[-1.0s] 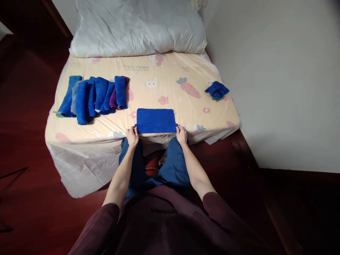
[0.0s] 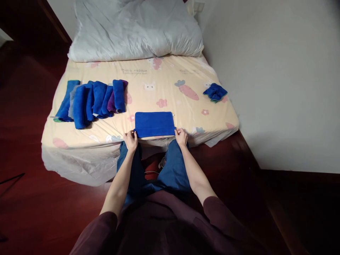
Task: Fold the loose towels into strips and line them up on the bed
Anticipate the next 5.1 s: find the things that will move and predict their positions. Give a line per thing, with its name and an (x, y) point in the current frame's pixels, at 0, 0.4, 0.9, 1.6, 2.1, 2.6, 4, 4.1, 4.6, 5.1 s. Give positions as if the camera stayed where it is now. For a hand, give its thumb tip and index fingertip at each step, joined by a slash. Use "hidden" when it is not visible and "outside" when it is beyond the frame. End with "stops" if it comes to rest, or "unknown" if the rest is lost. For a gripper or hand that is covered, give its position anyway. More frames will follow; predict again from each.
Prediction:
left hand: (135, 132)/(134, 130) (137, 134)/(140, 130) (139, 138)/(140, 129) (135, 132)/(136, 129) (134, 130)/(134, 128) stops
right hand: (176, 130)/(176, 131) (176, 131)/(173, 129) (173, 135)/(172, 127) (176, 130)/(175, 126) (175, 128)/(175, 126) (175, 128)/(175, 127) (174, 130)/(173, 126) stops

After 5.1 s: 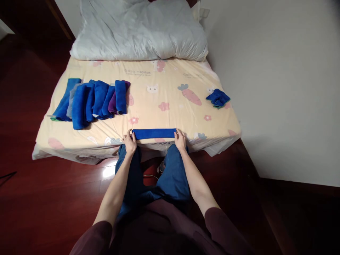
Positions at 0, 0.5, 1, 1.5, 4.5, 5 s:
blue towel: (154, 134) (154, 133) (152, 132) (152, 133) (113, 98) (111, 102)
left hand: (133, 133)/(132, 129) (133, 132)/(132, 129) (144, 142)/(146, 132) (144, 153)/(141, 145) (115, 94)/(109, 92) (112, 97)/(107, 95)
right hand: (175, 132)/(176, 128) (173, 131)/(174, 130) (166, 134)/(165, 127) (167, 131)/(163, 127) unknown

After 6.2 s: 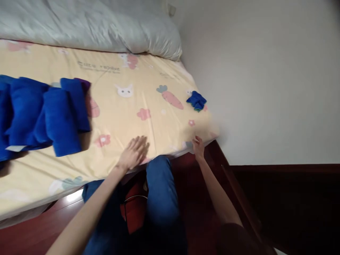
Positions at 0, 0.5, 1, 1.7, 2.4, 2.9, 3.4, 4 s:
blue towel with green trim: (197, 101) (197, 101) (192, 118) (176, 179) outside outside outside outside
left hand: (140, 152)/(145, 143) (153, 154)/(161, 146) (154, 154)/(159, 148) (170, 221)/(168, 210) outside outside unknown
right hand: (192, 139)/(193, 136) (194, 114)/(196, 110) unknown

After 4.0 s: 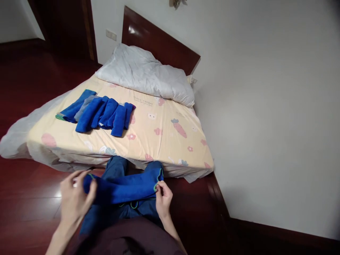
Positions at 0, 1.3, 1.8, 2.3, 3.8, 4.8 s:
blue towel with green trim: (126, 188) (79, 209) (67, 207) (129, 175) (177, 150) (161, 139)
right hand: (159, 185)/(155, 188) (154, 212)/(145, 209) (162, 202)/(160, 199) (199, 154)/(196, 152) (232, 151)/(230, 151) unknown

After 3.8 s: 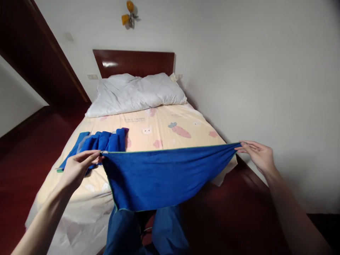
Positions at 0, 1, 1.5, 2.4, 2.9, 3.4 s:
blue towel with green trim: (159, 176) (163, 151) stops
left hand: (101, 153)/(101, 152) (140, 135)/(136, 133) (151, 141)/(148, 137) (164, 155)/(163, 149) (142, 164)/(140, 157) (140, 171)/(137, 163)

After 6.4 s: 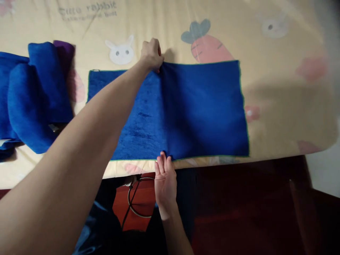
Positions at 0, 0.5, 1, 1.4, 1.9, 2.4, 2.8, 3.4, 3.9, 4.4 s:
blue towel with green trim: (166, 111) (163, 116) hidden hidden hidden hidden hidden (119, 139) (123, 136) (126, 141)
left hand: (164, 56)/(159, 53) (156, 13)/(154, 9) unknown
right hand: (170, 156)/(164, 153) (184, 178)/(177, 185) unknown

